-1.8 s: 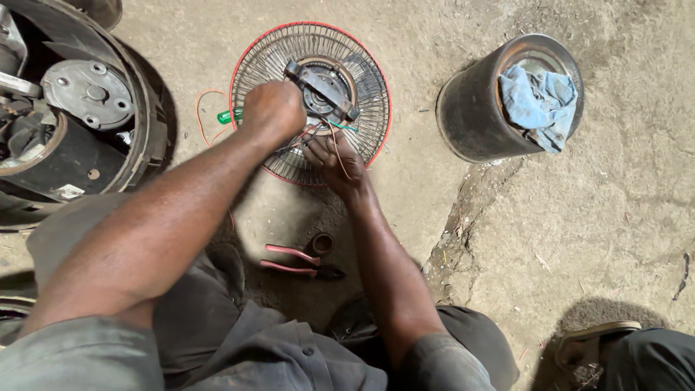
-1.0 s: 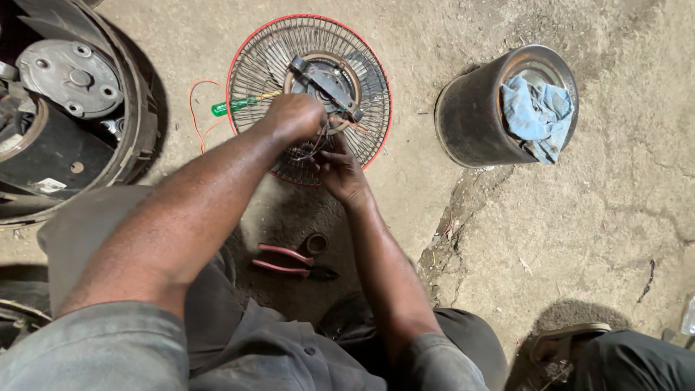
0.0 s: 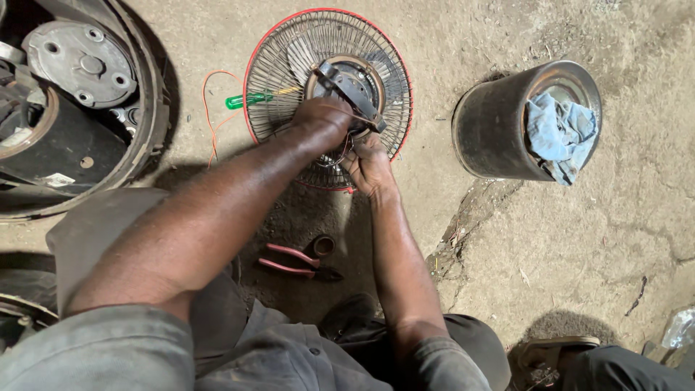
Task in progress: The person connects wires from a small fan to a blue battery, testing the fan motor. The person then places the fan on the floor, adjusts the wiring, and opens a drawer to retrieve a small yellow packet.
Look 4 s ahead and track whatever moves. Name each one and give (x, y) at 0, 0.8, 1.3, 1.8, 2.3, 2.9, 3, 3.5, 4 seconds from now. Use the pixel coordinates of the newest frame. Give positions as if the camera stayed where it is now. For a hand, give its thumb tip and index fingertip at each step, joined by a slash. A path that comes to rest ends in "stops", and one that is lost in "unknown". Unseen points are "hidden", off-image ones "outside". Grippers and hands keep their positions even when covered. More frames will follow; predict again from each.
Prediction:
green and orange fan wires: (350, 143) (378, 172) (371, 200) (318, 182) (395, 146) (377, 123) (379, 123) (375, 121) (371, 128)
left hand: (338, 122)/(336, 121) (364, 124)/(361, 125) (358, 123)/(362, 116) (362, 126)/(367, 121) (359, 144)/(365, 133) (362, 139)/(369, 125) (366, 139)/(370, 127) (369, 123)/(374, 112) (367, 126)/(369, 123)
right hand: (348, 129)/(341, 112) (375, 163)/(369, 153) (372, 187)/(374, 186) (306, 201)/(316, 189) (385, 123)/(395, 123) (365, 113)/(355, 123) (363, 106)/(354, 120) (369, 112)/(367, 116) (339, 141)/(361, 117)

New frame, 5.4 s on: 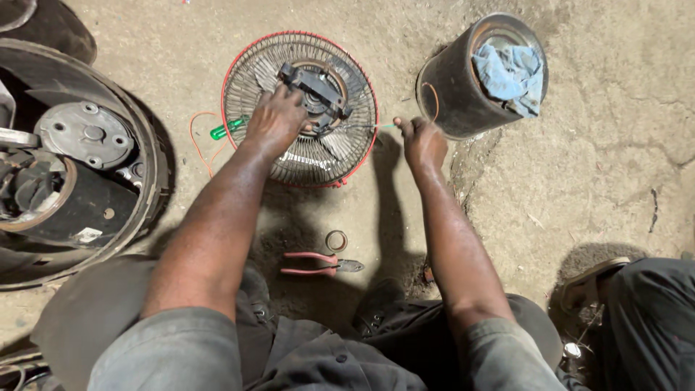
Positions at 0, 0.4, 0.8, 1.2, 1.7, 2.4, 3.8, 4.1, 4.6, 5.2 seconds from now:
small fan with red-rimmed wire cage: (301, 108) (301, 105) (301, 106) (303, 105) (302, 105) (302, 108) (303, 106) (318, 89) (329, 71) (341, 51)
green and orange fan wires: (391, 125) (384, 143) (391, 142) (379, 157) (380, 144) (387, 128) (416, 54) stops
left hand: (311, 123)/(303, 117) (307, 118)/(303, 111) (303, 114)/(293, 103) (308, 119)/(292, 103) (320, 138)/(335, 118) (325, 129)/(329, 122) (314, 124)/(310, 110) (328, 68)/(313, 55) unknown
right hand: (392, 114)/(410, 130) (383, 133)/(396, 147) (403, 128)/(415, 117) (336, 144)/(333, 151) (364, 115)/(352, 112) (372, 102)/(360, 100) (437, 166)/(438, 150) (488, 245)/(486, 230) (477, 301)/(478, 287) (440, 247)/(437, 232)

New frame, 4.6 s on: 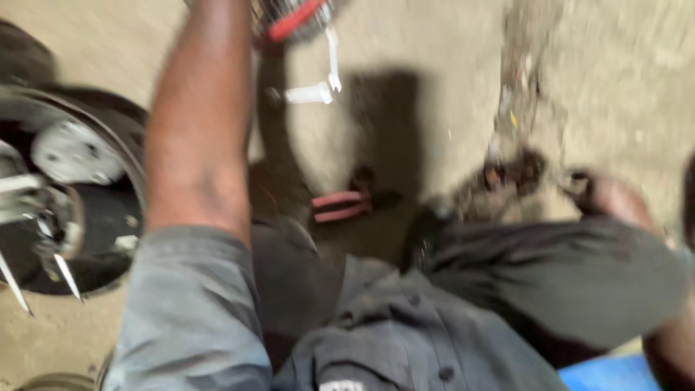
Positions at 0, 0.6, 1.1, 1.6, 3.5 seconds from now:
right hand: (563, 193)/(566, 174) (495, 146)/(491, 125) (480, 127)/(469, 111) (463, 120)/(446, 103) (431, 157)/(423, 122)

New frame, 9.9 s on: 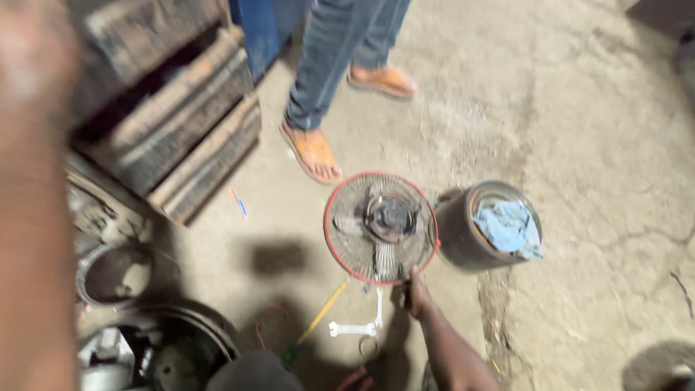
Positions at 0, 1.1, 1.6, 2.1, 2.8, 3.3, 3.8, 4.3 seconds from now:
yellow folded banknote-like packet: hidden outside outside outside (425, 49) (408, 238) (395, 258) (390, 269)
worn drawer with teal parts inside: (157, 27) (137, 15) (160, 32) (169, 29) (176, 26) (274, 81) (304, 94) (272, 74)
left hand: (62, 32)/(40, 1) outside (73, 24)/(51, 19) (97, 27)/(72, 3) (92, 18)/(83, 17) (221, 111)/(214, 96) (264, 137)/(245, 109) (246, 91)/(192, 20)
right hand: (414, 251)/(392, 277) (397, 166)/(388, 157) (407, 228)/(399, 231) outside/(372, 11) (425, 62)/(419, 62) (411, 250)/(410, 254) (400, 265)/(397, 267) (391, 270)/(380, 261)

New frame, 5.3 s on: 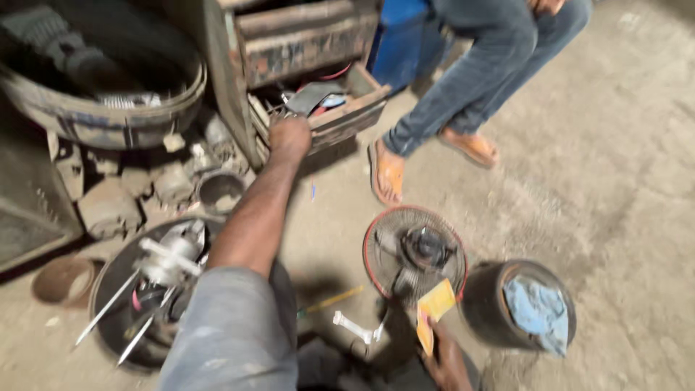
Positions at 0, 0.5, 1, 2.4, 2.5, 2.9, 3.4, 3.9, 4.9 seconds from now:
yellow folded banknote-like packet: (433, 310) (414, 303) (421, 309) (438, 315) (431, 311) (430, 309) (434, 304) (416, 239) (275, 117)
worn drawer with cables and tools inside: (337, 122) (396, 209) stops
crumpled clear plastic bag: hidden (309, 92) (309, 92) (327, 100) (322, 97) (321, 101) (318, 101) stops
blue plastic packet: hidden hidden hidden hidden hidden (295, 115) (269, 110) (269, 110) (268, 129)
left hand: (306, 120)/(303, 123) (369, 225)/(363, 220) (290, 102)/(261, 86) (306, 89)/(306, 93) (309, 104)/(310, 107) (295, 95)/(265, 100) (336, 146)/(344, 134) (335, 173)/(328, 161) (283, 108)/(282, 114)
right hand: (431, 319)/(419, 312) (417, 310)/(409, 305) (423, 317)/(416, 314) (431, 312)/(417, 308) (429, 312)/(410, 307) (427, 308)/(410, 298) (423, 326)/(424, 305) (415, 247)/(405, 242) (313, 129)/(329, 105)

